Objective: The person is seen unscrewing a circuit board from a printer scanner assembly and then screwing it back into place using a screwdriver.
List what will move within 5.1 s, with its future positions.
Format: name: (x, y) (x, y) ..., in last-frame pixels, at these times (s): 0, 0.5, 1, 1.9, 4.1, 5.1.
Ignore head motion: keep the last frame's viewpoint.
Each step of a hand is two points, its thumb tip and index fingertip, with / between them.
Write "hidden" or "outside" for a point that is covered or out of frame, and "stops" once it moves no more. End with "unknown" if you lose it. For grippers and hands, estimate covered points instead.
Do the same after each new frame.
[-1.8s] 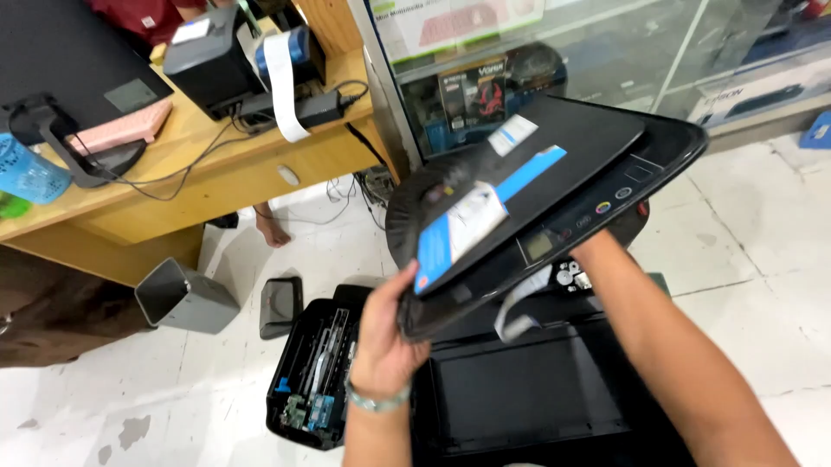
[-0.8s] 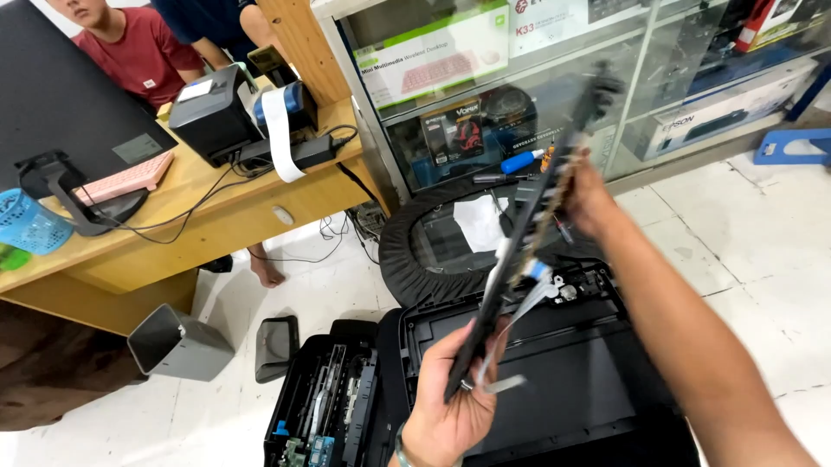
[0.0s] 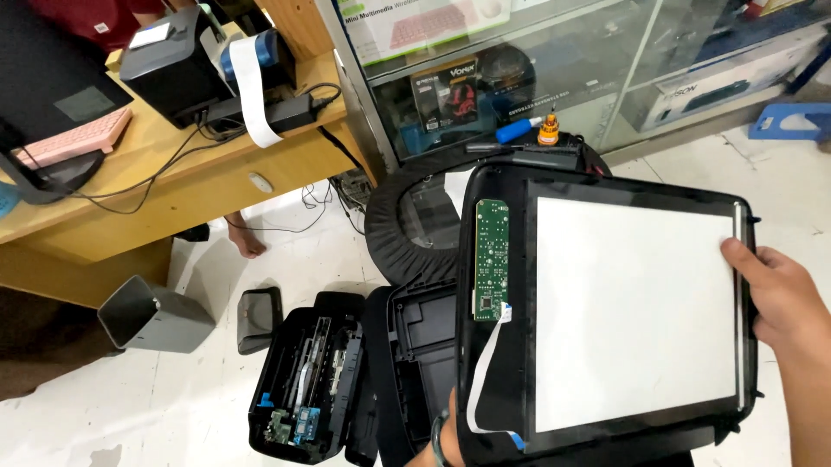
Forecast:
scanner lid with glass and green circuit board: (608, 311) (603, 340) (612, 347) (648, 371) (716, 414) (696, 413)
black scanner base tray: (426, 363) (426, 363) (426, 363) (426, 363) (519, 362) (491, 322)
left hand: (507, 410)/(502, 383) (432, 343)/(504, 325) (529, 392)/(546, 321) (686, 442)/(653, 300) (419, 290)/(395, 268) (416, 280)/(397, 288)
right hand: (735, 243)/(736, 257) (721, 293)/(719, 324) (692, 306)/(686, 329) (672, 296)/(662, 314) (805, 347)/(771, 336) (802, 352)/(769, 356)

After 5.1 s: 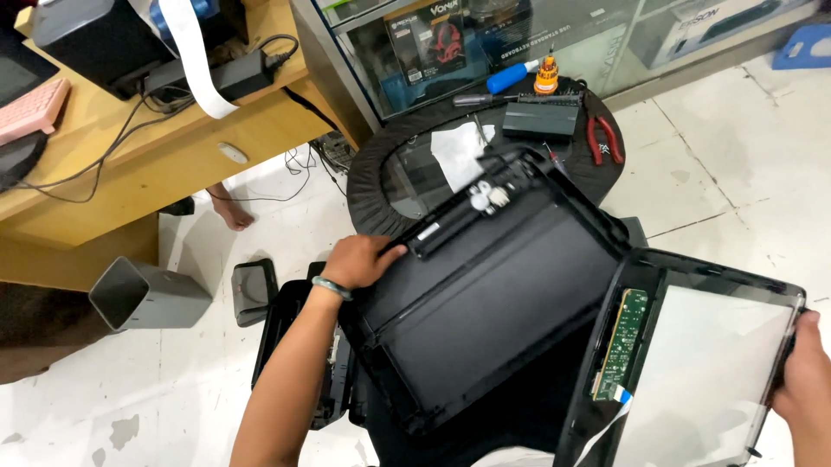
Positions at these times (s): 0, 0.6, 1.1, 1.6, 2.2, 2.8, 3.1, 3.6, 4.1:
scanner lid with glass and green circuit board: (695, 376) (658, 351) (642, 318) (594, 307) (573, 249) (537, 250) (528, 247) (509, 227) (508, 230)
black scanner base tray: (483, 288) (411, 204) (415, 205) (414, 201) (404, 204) (404, 192) stops
left hand: (400, 249)/(381, 257) (355, 235)/(348, 253) (366, 241)/(362, 255) (373, 242)/(362, 241) (370, 228)/(349, 223) (411, 232)/(422, 233) (417, 223)/(423, 224) (403, 226)/(418, 227) (402, 231)/(414, 231)
right hand: (818, 317)/(779, 318) (776, 293)/(759, 315) (757, 237)/(737, 256) (665, 203)/(681, 231) (671, 159)/(676, 192) (632, 180)/(653, 197) (519, 156)/(531, 157) (490, 170)/(520, 167) (513, 170)/(527, 159)

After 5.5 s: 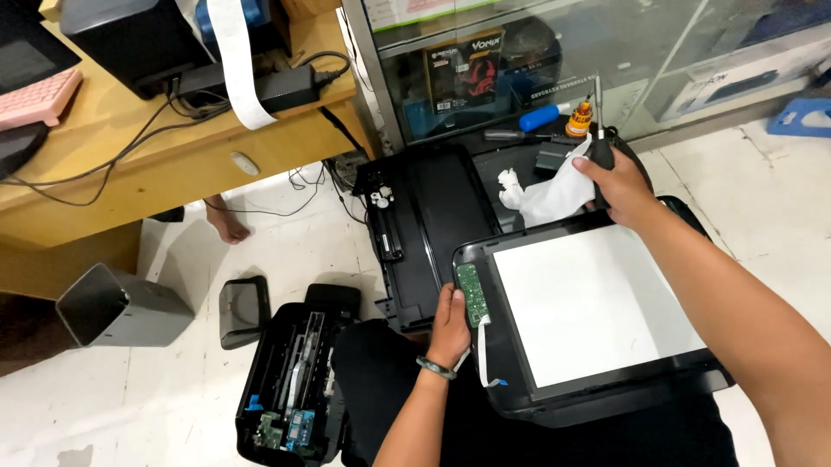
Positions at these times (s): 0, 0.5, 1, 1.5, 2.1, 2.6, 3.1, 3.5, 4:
scanner lid with glass and green circuit board: (591, 309) (584, 298) (575, 292) (576, 293) (563, 284) stops
black-handled screwdriver: (601, 149) (590, 138) (598, 243) (582, 258) (541, 261) (534, 260) (530, 260) stops
small metal screwdriver bit: (597, 80) (574, 72) (514, 205) (496, 279) (464, 264) (462, 262) stops
left hand: (458, 290)/(471, 289) (462, 281)/(473, 279) (469, 298)/(460, 269) stops
right hand: (575, 162)/(583, 157) (568, 155)/(578, 152) (609, 274)/(619, 226) (613, 266)/(642, 227) (584, 276)/(615, 238) (566, 274)/(597, 242) (564, 275)/(595, 243) (563, 274)/(590, 241) (560, 275)/(588, 241)

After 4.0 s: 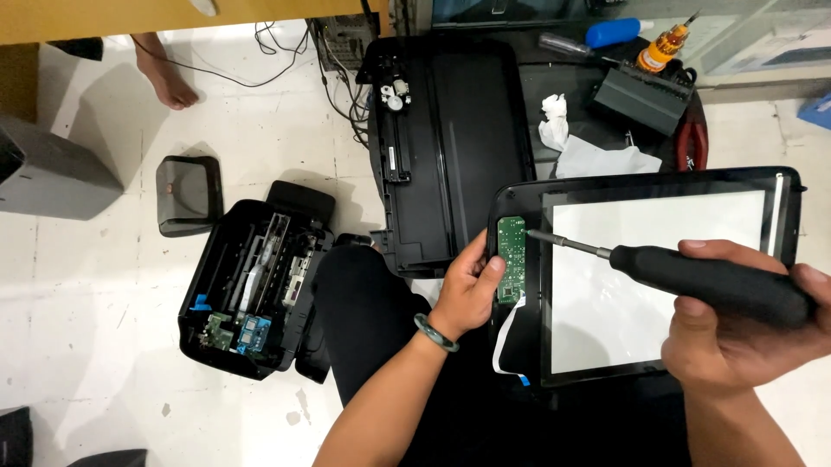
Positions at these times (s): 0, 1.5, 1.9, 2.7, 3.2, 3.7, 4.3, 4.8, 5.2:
scanner lid with glass and green circuit board: (643, 283) (643, 284) (642, 285) (639, 284) (609, 285) (595, 282) (620, 290) (616, 281) (616, 281)
black-handled screwdriver: (673, 270) (664, 274) (662, 274) (651, 263) (695, 221) (652, 199) (604, 210) (525, 211) (520, 207)
gray screwdriver bit holder: (656, 79) (656, 79) (656, 79) (656, 79) (656, 79) (656, 79) (656, 79) (675, 93) (653, 104)
small metal screwdriver bit: (531, 232) (531, 232) (529, 234) (527, 232) (548, 193) (588, 122) (603, 116) (510, 118) (521, 123)
left hand: (503, 262)/(506, 224) (504, 263)/(509, 225) (503, 263)/(507, 225) (501, 261)/(505, 224) (484, 243)/(486, 217) (469, 219)/(448, 216) (541, 214)/(527, 193) (529, 202)/(541, 208) (526, 202)/(531, 199)
right hand: (686, 290)/(797, 270) (680, 296)/(780, 288) (678, 293)/(778, 283) (653, 290)/(743, 260) (729, 237)/(798, 218) (687, 221)/(670, 204) (610, 249)/(598, 218) (721, 112)/(721, 93) (688, 128)/(692, 104)

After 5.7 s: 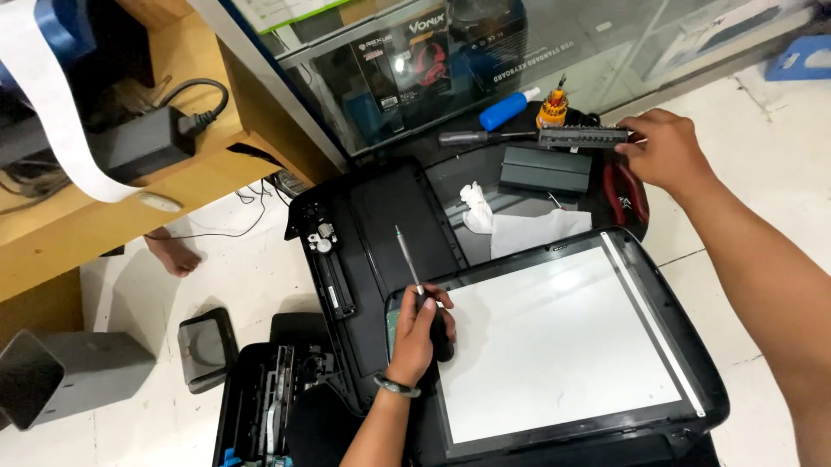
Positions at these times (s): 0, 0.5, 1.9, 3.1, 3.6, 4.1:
black-handled screwdriver: (428, 305) (412, 328) (424, 422) (411, 413) (387, 391) (367, 361)
gray screwdriver bit holder: (584, 136) (519, 281) (492, 351) (494, 351) (522, 213) (498, 199)
small metal screwdriver bit: (397, 230) (368, 255) (420, 407) (371, 365) (299, 331) (285, 314)
small metal screwdriver bit: hidden hidden hidden (466, 403) (415, 374) (379, 345)
left hand: (432, 302)/(437, 290) (453, 340)/(425, 319) (463, 392)/(444, 393) (455, 404)/(455, 398) (403, 378)/(405, 371) (364, 346)/(370, 340)
right hand: (627, 152)/(621, 127) (573, 308)/(564, 275) (550, 383)/(549, 360) (551, 383)/(550, 354) (571, 238)/(567, 210) (528, 212)/(529, 193)

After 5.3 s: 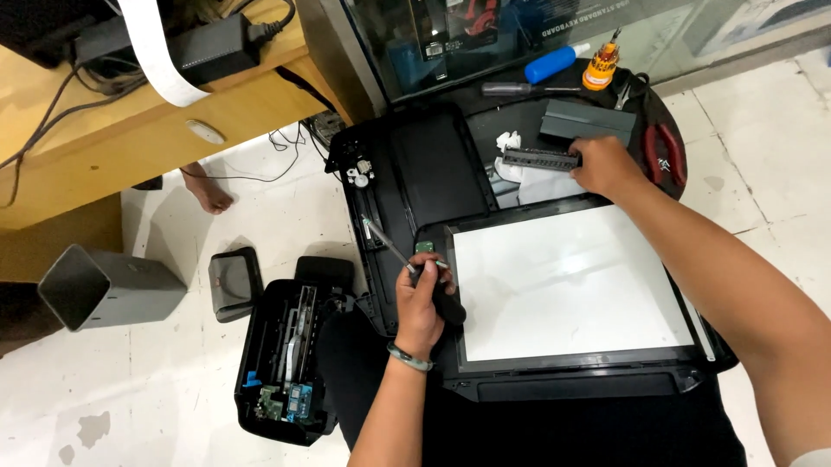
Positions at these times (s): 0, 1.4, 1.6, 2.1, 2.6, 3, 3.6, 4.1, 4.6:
black-handled screwdriver: (419, 275) (530, 291) (522, 302) (503, 359) (527, 373) (597, 339) (605, 320) (624, 157) (565, 128)
small metal screwdriver bit: (365, 221) hidden (476, 263) (458, 282) (448, 265) (560, 275) (558, 278) (560, 133) hidden
small metal screwdriver bit: (441, 265) (458, 274) (446, 275) hidden hidden hidden hidden hidden hidden
left hand: (431, 259)/(436, 258) (452, 275)/(463, 262) (433, 266)/(444, 266) (456, 271)/(452, 273) (442, 258)/(443, 263) (554, 264)/(549, 269) (546, 242)/(548, 243) (422, 196)/(427, 197) (419, 191)/(423, 195)
right hand: (572, 171)/(571, 149) (497, 271)/(482, 271) (492, 294)/(480, 292) (469, 309)/(457, 303) (489, 322)/(477, 312) (566, 272)/(564, 271) (562, 273)/(563, 253) (567, 138)/(567, 129) (540, 129)/(547, 132)

